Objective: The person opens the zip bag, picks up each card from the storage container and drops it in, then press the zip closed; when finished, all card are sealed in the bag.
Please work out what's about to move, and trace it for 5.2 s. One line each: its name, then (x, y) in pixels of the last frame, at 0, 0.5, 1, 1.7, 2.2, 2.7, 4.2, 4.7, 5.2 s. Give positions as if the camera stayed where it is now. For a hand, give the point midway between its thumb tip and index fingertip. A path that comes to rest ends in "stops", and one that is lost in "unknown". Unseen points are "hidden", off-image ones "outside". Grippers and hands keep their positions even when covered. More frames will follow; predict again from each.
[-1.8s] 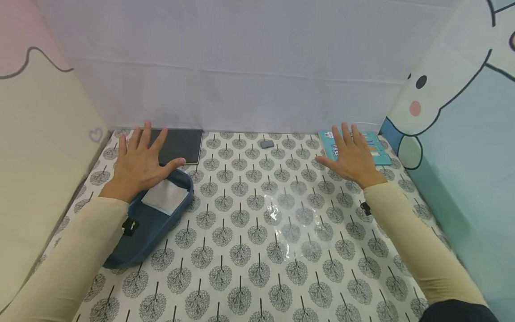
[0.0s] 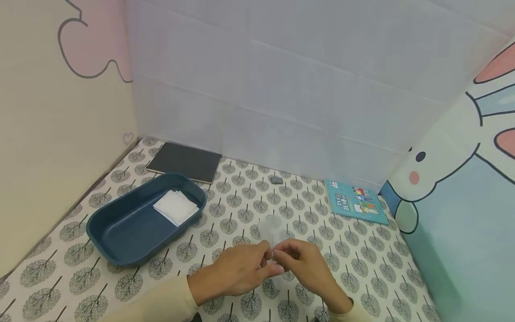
clear plastic zip bag: (278, 241) (281, 231) (274, 216) (275, 215) (264, 211) (280, 222) (280, 247) (277, 244) (274, 256)
left hand: (272, 266) (265, 239) (249, 227) (259, 230) (265, 236) (264, 228) (263, 234) (264, 243) (267, 247)
right hand: (272, 254) (269, 233) (283, 220) (279, 219) (277, 219) (282, 237) (280, 237) (279, 237) (271, 249)

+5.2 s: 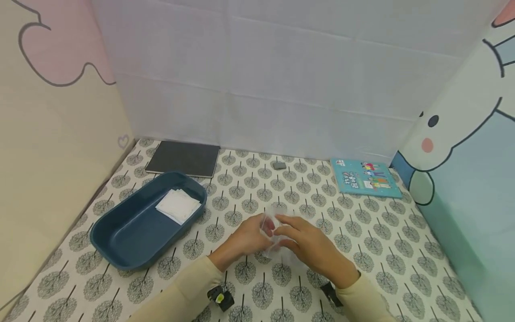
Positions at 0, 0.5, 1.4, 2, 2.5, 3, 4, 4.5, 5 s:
clear plastic zip bag: (282, 245) (278, 244) (278, 247) (285, 236) (282, 236) (285, 237) (312, 234) stops
left hand: (273, 238) (274, 238) (275, 229) (268, 221) (272, 241) (273, 239) (180, 207) (177, 210) (175, 206)
right hand: (276, 239) (273, 252) (275, 236) (285, 228) (280, 224) (280, 232) (305, 218) stops

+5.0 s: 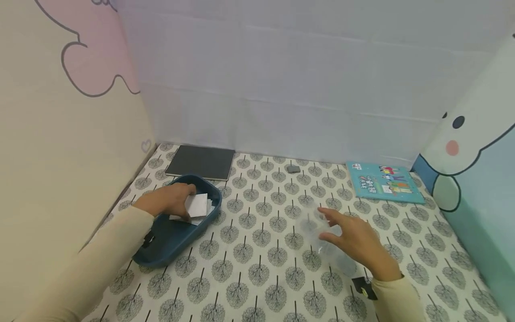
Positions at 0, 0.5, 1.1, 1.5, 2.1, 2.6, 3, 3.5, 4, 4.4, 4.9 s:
clear plastic zip bag: (326, 241) (326, 242) (320, 243) (320, 246) (318, 242) (317, 237) (315, 233) (313, 225) (320, 218) stops
white paper card: (194, 205) (205, 191) (254, 198) (277, 214) (289, 224) (294, 223) (299, 224) (305, 223) (318, 216) (315, 220) (318, 217)
left hand: (192, 207) (202, 194) (244, 207) (268, 219) (280, 226) (284, 225) (282, 229) (276, 222) (208, 202) (196, 216) (191, 215)
right hand: (317, 223) (317, 224) (312, 227) (310, 226) (306, 224) (304, 218) (301, 216) (296, 211) (311, 203) (311, 209) (314, 207)

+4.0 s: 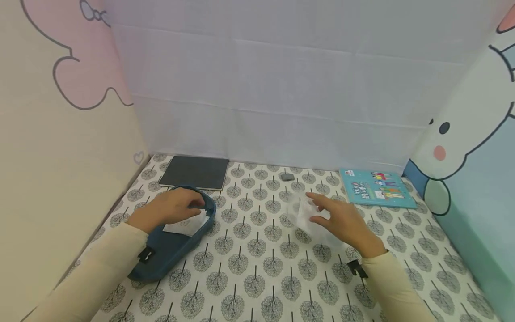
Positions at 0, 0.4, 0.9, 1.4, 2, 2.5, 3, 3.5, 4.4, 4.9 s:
clear plastic zip bag: (315, 224) (314, 228) (316, 225) (319, 225) (316, 231) (316, 233) (314, 233) (314, 235) (314, 232) (310, 232)
white paper card: (312, 221) (310, 226) (313, 222) (315, 222) (312, 229) (311, 230) (310, 230) (308, 232) hidden hidden
white card with a small drawing: (184, 224) (184, 224) (189, 222) (190, 221) (190, 217) (189, 212) (229, 200) (272, 213) (287, 219) (288, 222)
left hand: (202, 211) (190, 226) (185, 225) (186, 225) (186, 220) (185, 212) (223, 207) (264, 218) (275, 219) (273, 223)
right hand: (306, 209) (305, 215) (308, 213) (311, 213) (306, 217) (306, 218) (304, 217) (300, 219) (302, 218) (297, 218)

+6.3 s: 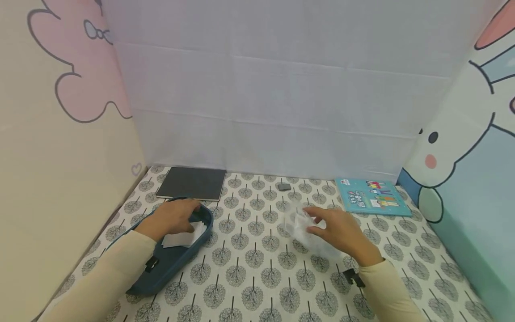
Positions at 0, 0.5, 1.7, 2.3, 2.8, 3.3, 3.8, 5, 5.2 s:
clear plastic zip bag: (311, 234) (315, 237) (313, 241) (312, 242) (312, 242) (311, 241) (308, 244) stops
white card with a small drawing: (308, 232) (311, 233) (308, 239) (307, 240) (307, 241) (305, 239) (303, 241) hidden hidden
white paper card: (183, 235) (183, 235) (188, 230) (187, 230) (187, 221) (218, 213) (256, 224) (282, 231) (287, 235)
left hand: (196, 223) (189, 235) (182, 235) (184, 233) (181, 226) (210, 221) (248, 230) (270, 237) (275, 239)
right hand: (304, 221) (307, 224) (305, 228) (303, 228) (302, 228) (300, 228) (297, 229) (294, 229) (291, 228)

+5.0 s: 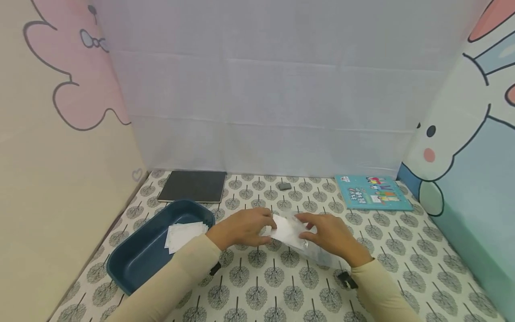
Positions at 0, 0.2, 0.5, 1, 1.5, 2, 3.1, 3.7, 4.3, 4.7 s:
clear plastic zip bag: (308, 241) (306, 241) (307, 240) (312, 239) (315, 233) (315, 240) stops
white paper card: (283, 229) (289, 233) (295, 234) (305, 235) (307, 228) (308, 238) stops
white paper card: (186, 236) (186, 236) (186, 236) (186, 236) (186, 236) (186, 236) (191, 235) (194, 235) (195, 231) (193, 226)
left hand: (272, 236) (277, 238) (279, 240) (243, 224) (198, 223) (186, 235) (187, 237) (183, 244) (184, 234) (183, 229)
right hand: (295, 227) (293, 227) (293, 226) (301, 223) (305, 220) (304, 227) stops

